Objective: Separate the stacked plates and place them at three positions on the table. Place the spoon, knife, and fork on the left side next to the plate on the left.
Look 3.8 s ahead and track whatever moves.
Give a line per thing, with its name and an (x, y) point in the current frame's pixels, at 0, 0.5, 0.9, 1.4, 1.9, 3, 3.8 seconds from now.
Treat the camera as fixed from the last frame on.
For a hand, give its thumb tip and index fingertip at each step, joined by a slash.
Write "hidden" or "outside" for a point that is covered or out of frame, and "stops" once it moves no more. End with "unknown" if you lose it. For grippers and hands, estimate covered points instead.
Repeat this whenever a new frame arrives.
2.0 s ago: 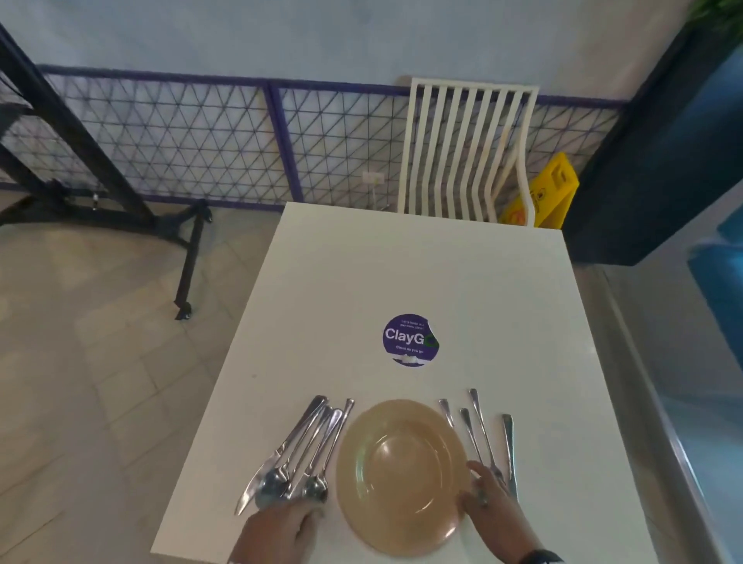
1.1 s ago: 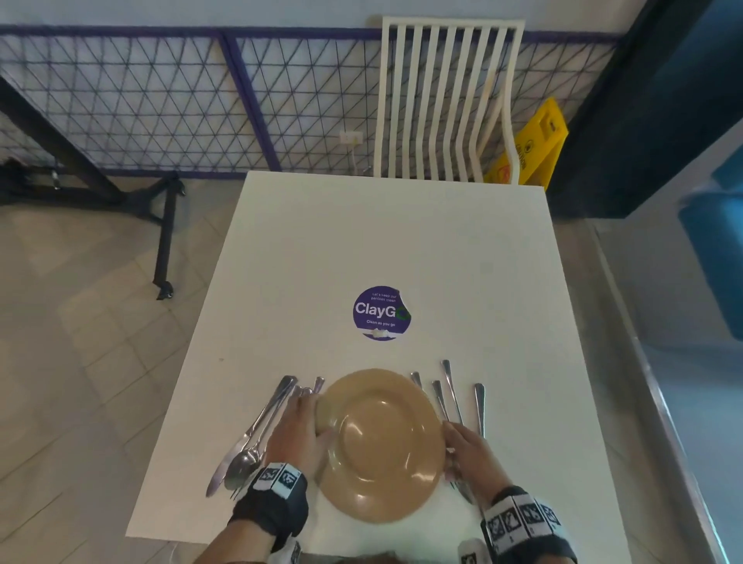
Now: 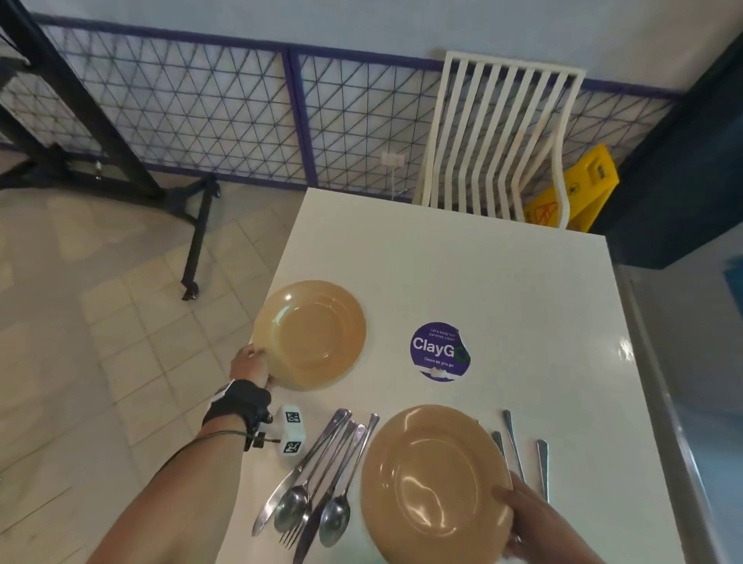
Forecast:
tan plate: (437, 486) (460, 450) (497, 411) (477, 267) (463, 244) stops
tan plate: hidden hidden (524, 459) (579, 415) (585, 394) (590, 386) (590, 386)
left hand: (266, 353)/(265, 345) (336, 404)/(333, 393) (438, 397)/(443, 389) (444, 281)/(448, 279) (430, 264)/(440, 262) (331, 469)/(341, 463) (300, 478)/(305, 459)
right hand: (494, 493)/(476, 458) (523, 473)/(520, 440) (575, 455)/(561, 433) (628, 448)/(621, 427) (632, 427)/(627, 405) (623, 483)/(611, 477) (364, 512)/(371, 506)

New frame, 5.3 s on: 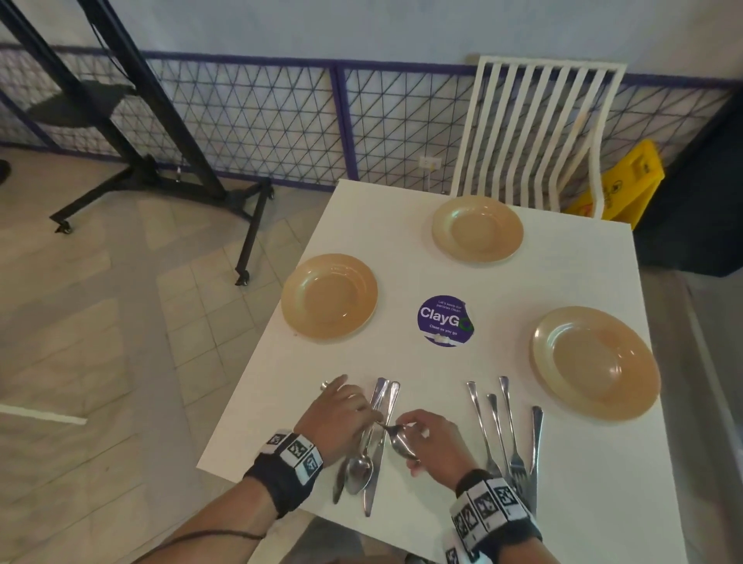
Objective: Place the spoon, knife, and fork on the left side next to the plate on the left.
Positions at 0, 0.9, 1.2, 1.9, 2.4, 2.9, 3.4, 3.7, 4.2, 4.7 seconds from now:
metal spoon: (381, 426) (330, 361) (329, 361) (322, 359) stops
metal table knife: (380, 451) (392, 428) (405, 431) (406, 438) (378, 441) (318, 422) (296, 383) (304, 380) (306, 376) (310, 378)
metal spoon: (367, 448) (367, 448) (367, 448) (367, 448) (367, 448) (367, 448) (367, 448) (367, 448) (370, 445) (382, 444)
left hand: (356, 443)/(378, 430) (308, 370)/(328, 359) (308, 370)/(327, 360) (319, 406)/(335, 381) (360, 450)/(384, 433) (307, 423)/(324, 417) (279, 382)/(288, 380) (287, 378)/(296, 379) (291, 377)/(302, 377) (300, 388)/(313, 376)
right hand: (410, 428)/(397, 426) (391, 430)/(392, 429) (400, 440)/(402, 436) (404, 448)/(412, 437) (383, 449)/(384, 447) (327, 432)/(327, 426) (366, 453)/(381, 450) (359, 472)/(374, 468) (361, 476)/(370, 471) (382, 485)/(379, 480)

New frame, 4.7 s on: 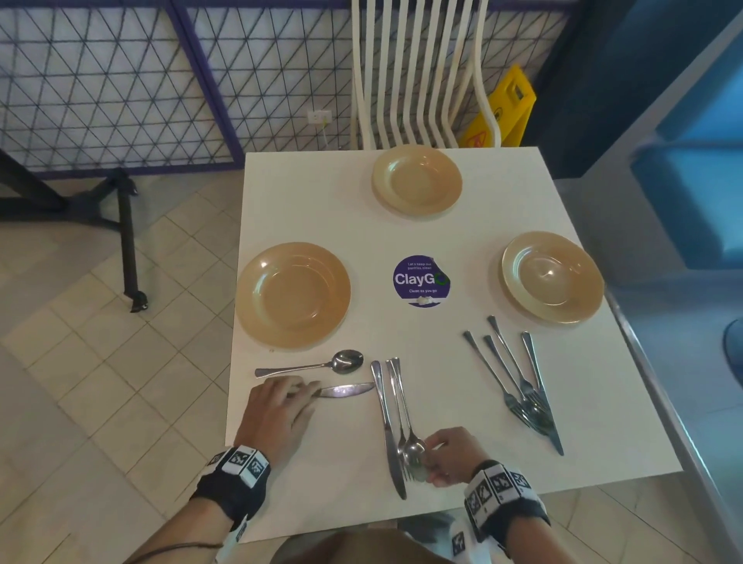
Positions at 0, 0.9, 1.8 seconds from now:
metal fork: (399, 423) (407, 427) (367, 300)
metal spoon: (409, 423) (452, 435) (443, 414)
left hand: (312, 407)/(318, 388) (386, 428)/(398, 431) (362, 300)/(371, 299)
right hand: (429, 462)/(423, 458) (477, 471)/(474, 467) (448, 442)/(446, 433)

